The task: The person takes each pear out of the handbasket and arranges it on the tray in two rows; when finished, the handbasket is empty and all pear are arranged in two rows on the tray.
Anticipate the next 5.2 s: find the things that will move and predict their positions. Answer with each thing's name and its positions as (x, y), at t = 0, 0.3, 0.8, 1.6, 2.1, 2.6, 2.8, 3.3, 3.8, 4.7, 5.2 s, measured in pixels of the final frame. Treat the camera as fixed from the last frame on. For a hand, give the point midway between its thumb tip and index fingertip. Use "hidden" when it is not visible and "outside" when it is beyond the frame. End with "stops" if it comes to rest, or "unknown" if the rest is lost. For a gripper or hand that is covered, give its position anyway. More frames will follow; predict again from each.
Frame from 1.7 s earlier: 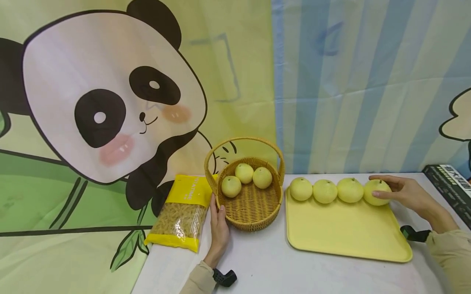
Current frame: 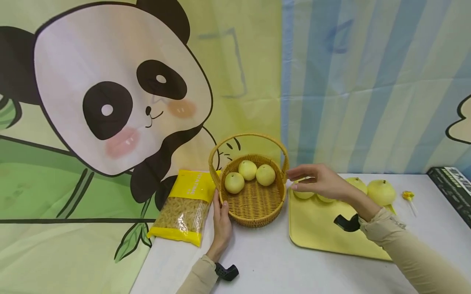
yellow-green pear: (234, 182) (234, 182) (234, 182) (234, 182) (234, 188) (234, 188) (236, 190) (235, 181) (254, 186) (302, 187) (307, 203)
right hand: (289, 181) (262, 180) (241, 168) (231, 179) (229, 187) (228, 189) (229, 191) (230, 181) (250, 184) (301, 184) (305, 199)

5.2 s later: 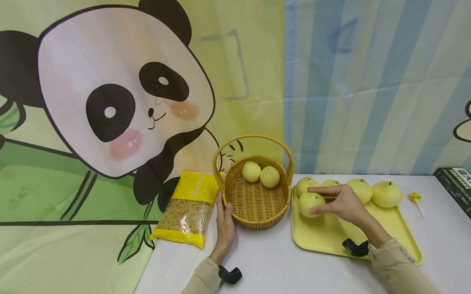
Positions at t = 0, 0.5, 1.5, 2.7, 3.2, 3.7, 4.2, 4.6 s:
right hand: (309, 201) (307, 205) (307, 205) (302, 199) (268, 188) (258, 166) stops

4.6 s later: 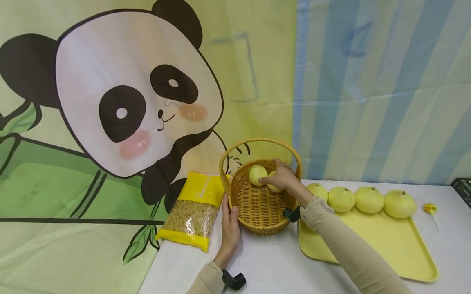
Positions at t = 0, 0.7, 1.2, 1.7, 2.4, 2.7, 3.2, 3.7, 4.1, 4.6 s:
yellow-green pear: (275, 181) (272, 185) (270, 186) (266, 185) (267, 188) (274, 191) (299, 197) (332, 202) (349, 209) (346, 215)
right hand: (265, 169) (263, 181) (261, 184) (258, 182) (260, 184) (267, 187) (293, 192) (329, 194) (346, 201) (342, 208)

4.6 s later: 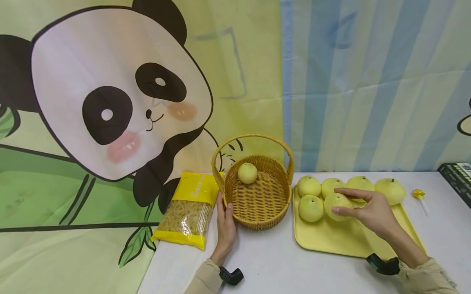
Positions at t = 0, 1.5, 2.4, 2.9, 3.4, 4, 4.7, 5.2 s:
right hand: (334, 200) (336, 208) (329, 199) (273, 181) (249, 162) (245, 166) (245, 175) (243, 178)

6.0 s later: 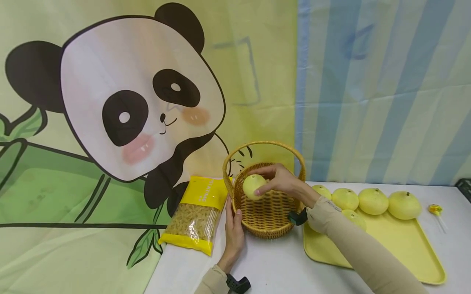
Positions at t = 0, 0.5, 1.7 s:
yellow-green pear: (255, 187) (277, 193) (381, 212)
right hand: (251, 184) (275, 190) (381, 205)

